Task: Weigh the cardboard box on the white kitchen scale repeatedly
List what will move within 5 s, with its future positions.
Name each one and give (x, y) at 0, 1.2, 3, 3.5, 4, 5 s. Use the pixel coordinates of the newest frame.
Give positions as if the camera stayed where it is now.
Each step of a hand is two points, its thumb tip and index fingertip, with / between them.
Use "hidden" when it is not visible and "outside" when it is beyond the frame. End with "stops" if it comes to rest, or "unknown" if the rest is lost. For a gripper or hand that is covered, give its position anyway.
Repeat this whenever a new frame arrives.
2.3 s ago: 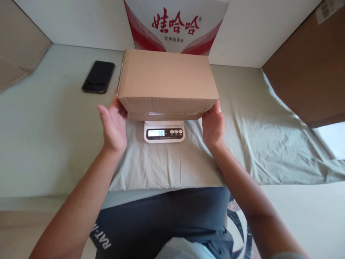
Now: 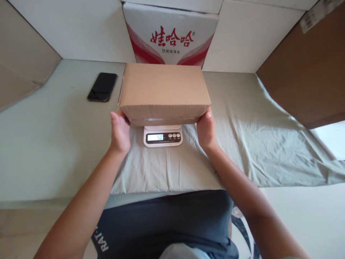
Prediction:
small brown cardboard box: (164, 94) (164, 94) (163, 66) (163, 74) stops
left hand: (102, 116)/(136, 104) (101, 114)/(134, 102) (116, 69)/(138, 70) unknown
right hand: (208, 111)/(196, 93) (207, 110)/(195, 93) (193, 76)/(186, 69) (190, 78)/(185, 73) (195, 78)/(194, 71) (195, 79)/(190, 71)

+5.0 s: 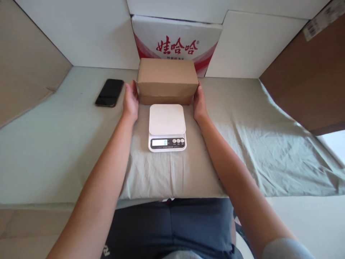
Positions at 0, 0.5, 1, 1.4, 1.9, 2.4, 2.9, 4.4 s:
small brown cardboard box: (167, 81) (167, 81) (167, 81) (167, 72) (169, 95) (168, 98) stops
left hand: (124, 80)/(139, 82) (127, 79)/(142, 82) (130, 78)/(147, 84) (125, 72)/(143, 77) (116, 117)/(139, 114) (112, 121)/(140, 115) (118, 120)/(142, 114) (120, 120)/(142, 114)
right hand: (199, 85)/(194, 77) (198, 85)/(191, 78) (194, 86)/(188, 77) (197, 80)/(189, 72) (198, 121)/(201, 99) stops

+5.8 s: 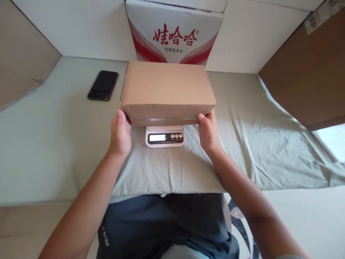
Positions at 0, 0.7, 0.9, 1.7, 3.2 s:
left hand: (114, 110)/(139, 106) (83, 112)/(113, 90) (84, 111)/(113, 90) (86, 112)/(114, 90) (91, 114)/(118, 90)
right hand: (198, 115)/(198, 96) (225, 105)/(215, 91) (224, 106)/(214, 91) (221, 106)/(212, 92) (219, 106)/(207, 90)

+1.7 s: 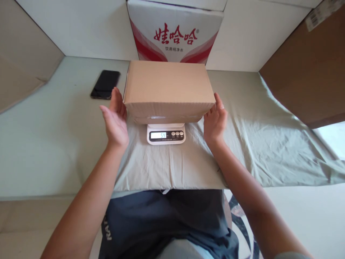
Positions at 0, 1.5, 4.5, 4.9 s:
left hand: (90, 109)/(116, 88) (94, 111)/(120, 88) (117, 65)/(140, 69) unknown
right hand: (221, 104)/(212, 91) (218, 104)/(207, 88) (199, 74)/(198, 66) (196, 74)/(192, 68)

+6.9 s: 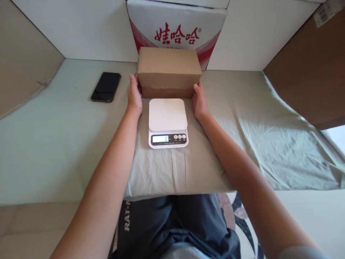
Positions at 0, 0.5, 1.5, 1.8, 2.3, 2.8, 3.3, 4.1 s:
small brown cardboard box: (169, 73) (168, 64) (170, 93) (170, 94) stops
left hand: (129, 74)/(144, 72) (120, 58)/(138, 70) (111, 112)/(136, 105) (111, 112)/(138, 106) (112, 112)/(140, 108) (115, 111)/(141, 109) (105, 111)/(124, 92) (107, 109)/(130, 95)
right hand: (193, 83)/(189, 75) (199, 76)/(192, 64) (200, 126)/(202, 98) (199, 126)/(202, 100) (201, 126)/(203, 100) (201, 125)/(202, 99) (216, 118)/(219, 97) (216, 110)/(212, 96)

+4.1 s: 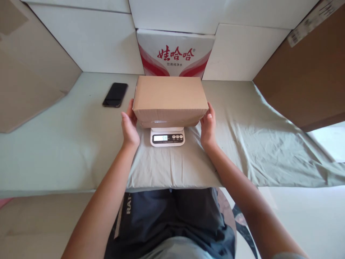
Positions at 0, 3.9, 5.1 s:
small brown cardboard box: (170, 101) (168, 81) (169, 98)
left hand: (118, 111)/(136, 101) (140, 83)/(146, 89) (127, 116)/(144, 113)
right hand: (208, 112)/(206, 102) (189, 83)/(185, 81) (194, 120)/(194, 102)

